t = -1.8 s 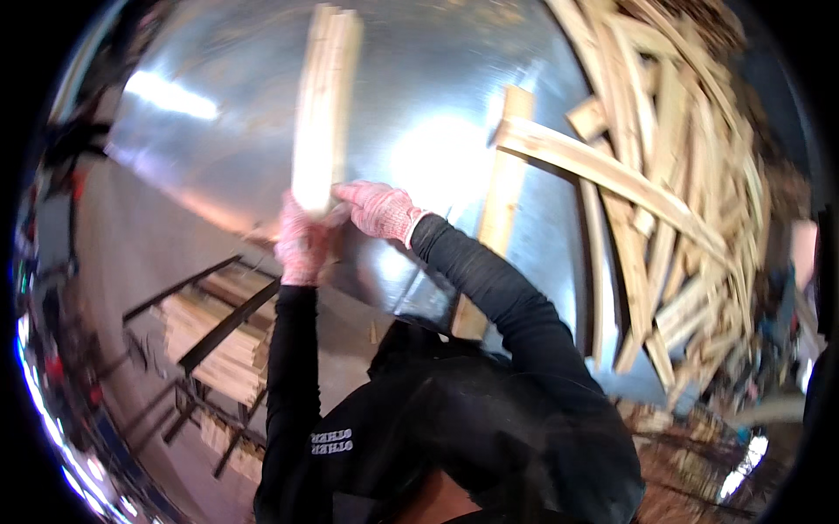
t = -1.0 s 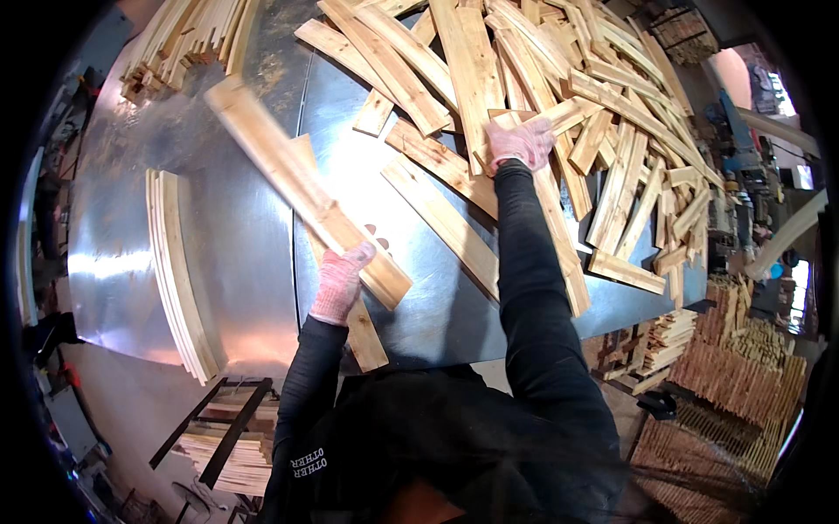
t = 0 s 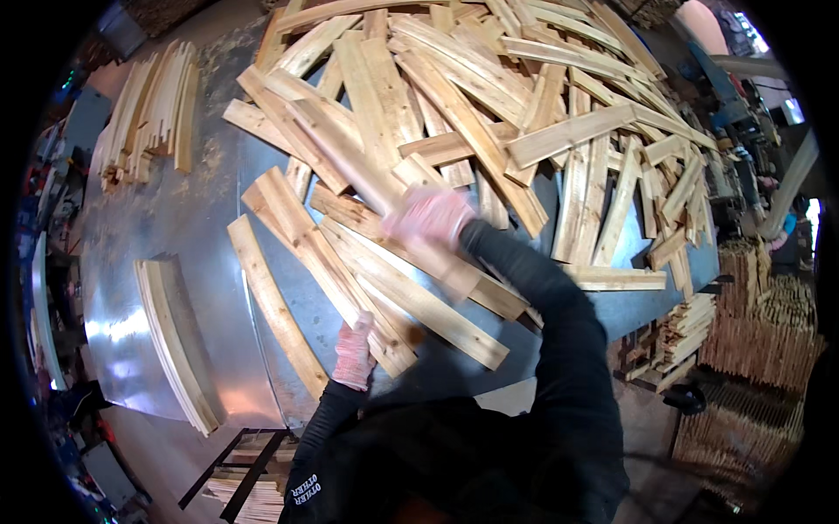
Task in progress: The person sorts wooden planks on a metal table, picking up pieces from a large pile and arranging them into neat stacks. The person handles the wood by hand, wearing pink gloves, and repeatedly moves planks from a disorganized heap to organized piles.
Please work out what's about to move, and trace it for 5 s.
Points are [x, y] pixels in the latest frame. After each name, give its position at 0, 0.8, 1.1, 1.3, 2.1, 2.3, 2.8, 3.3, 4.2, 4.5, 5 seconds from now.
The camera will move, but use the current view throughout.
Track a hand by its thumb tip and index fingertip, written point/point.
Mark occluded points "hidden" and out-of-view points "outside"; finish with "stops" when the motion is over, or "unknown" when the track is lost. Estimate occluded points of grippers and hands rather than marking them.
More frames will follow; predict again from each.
bundle of knotty wooden planks: [328, 269] [334, 269] [335, 276] [307, 283] [211, 295] [212, 336] [181, 325] [182, 338] stops
reddish wooden plank: [383, 194] [340, 267] [345, 285] [314, 286] hidden hidden hidden hidden hidden hidden hidden
pale wooden plank: [471, 250] [471, 250] [453, 186] [445, 216] hidden hidden hidden hidden hidden hidden hidden
bundle of wooden planks: hidden hidden hidden hidden hidden hidden hidden [375, 136] [340, 230] [336, 249] [317, 275]
wooden plank: hidden hidden hidden hidden hidden hidden hidden hidden [411, 44] [369, 110] [302, 264]
left hand: [364, 312]/[366, 302] [362, 305]/[370, 294] [368, 302]/[365, 293] [350, 320]/[345, 308] [260, 363]/[224, 355] [223, 378]/[232, 364] [180, 385]/[180, 389] [228, 321]/[219, 304] [352, 238]/[349, 237] [355, 255]/[351, 257] [333, 277]/[337, 275]
right hand: [381, 233]/[407, 218] [353, 283]/[367, 250] [463, 219]/[488, 174] [378, 130]/[417, 92] [236, 302]/[244, 292] [223, 362]/[230, 333] [207, 372]/[206, 340] [327, 156]/[327, 135] [481, 100]/[481, 54] [435, 143]/[444, 100] [326, 168]/[350, 124]

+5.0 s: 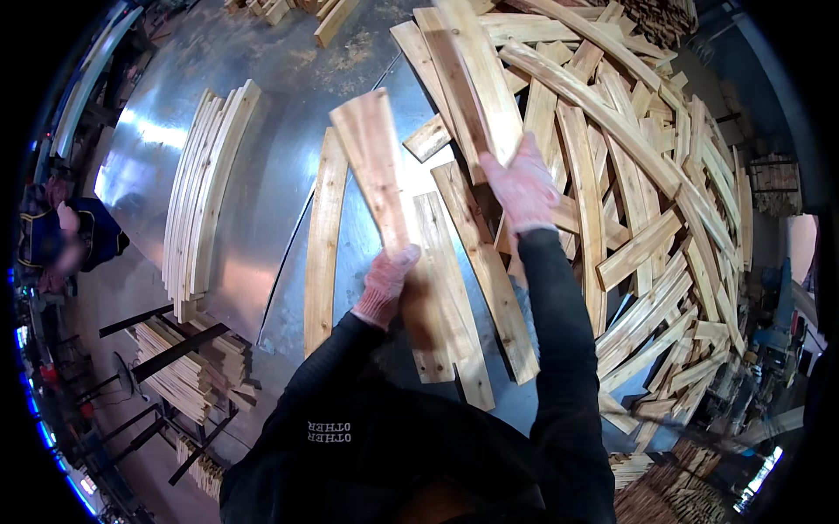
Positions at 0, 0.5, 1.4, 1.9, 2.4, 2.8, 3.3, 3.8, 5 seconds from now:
bundle of wooden planks: [397, 236] [392, 204] [390, 208] [388, 209] [365, 201] [314, 184] [294, 220] [262, 175] [224, 168]
wooden plank: [488, 85] [409, 219] [383, 196] hidden hidden hidden hidden hidden hidden
long wooden plank: [596, 111] [596, 111] [564, 77] [396, 155] [396, 198] hidden hidden hidden hidden
pale wooden plank: hidden hidden hidden hidden hidden [625, 168] [580, 197] hidden hidden
left hand: [412, 251]/[412, 248] [390, 208]/[394, 220] [405, 239]/[403, 230] [392, 217]/[384, 202] [385, 242]/[332, 200] [318, 245]/[277, 204] [278, 228]/[291, 216] [249, 222]/[239, 205] [397, 227]/[409, 222]
right hand: [485, 157]/[530, 136] [409, 283]/[436, 231] [567, 166]/[607, 126] [397, 222]/[427, 193] [391, 260]/[401, 241] [584, 240]/[616, 230] [329, 241]/[343, 211] [363, 156]/[403, 140] [450, 211]/[472, 183]

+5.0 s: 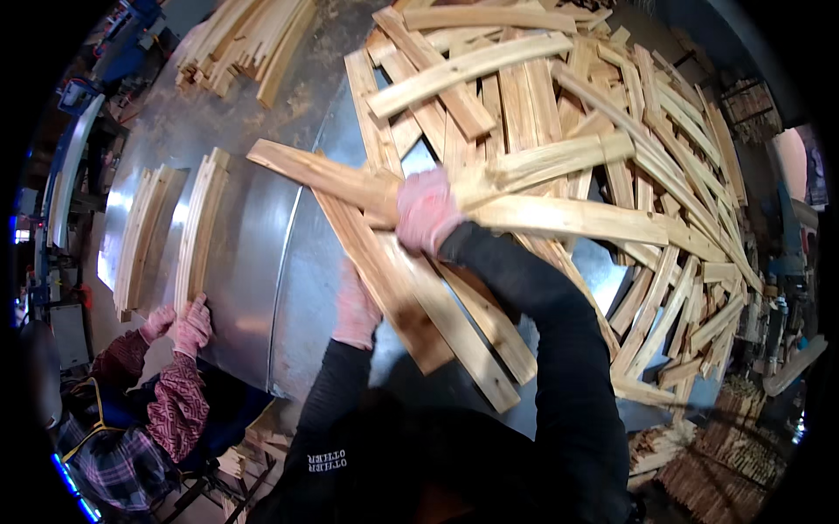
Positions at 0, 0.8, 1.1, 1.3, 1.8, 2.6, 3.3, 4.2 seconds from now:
bundle of tan wooden planks: [380, 275] [374, 316] [376, 320] [359, 314] [336, 310] [331, 299] [322, 337] [283, 335]
wide pale wooden plank: [544, 164] [544, 281] [501, 332] [501, 332] [501, 332] hidden hidden hidden
tan wooden plank: hidden [510, 199] [511, 180] [503, 198] [344, 362] [344, 362] [344, 362] hidden
long wooden plank: hidden hidden hidden hidden [477, 180] [511, 272] [451, 276] hidden
left hand: [358, 258]/[372, 251] [359, 287]/[371, 279] [368, 300]/[367, 288] [338, 299]/[342, 289] [326, 301]/[340, 288] [320, 284]/[322, 279] [314, 307]/[305, 303] [301, 365]/[258, 338]
right hand: [402, 230]/[417, 197] [383, 324]/[396, 282] [486, 206]/[532, 176] [480, 202]/[518, 167] [389, 345]/[397, 309] [503, 310]/[548, 265] [347, 394]/[350, 356] [477, 372]/[499, 333]

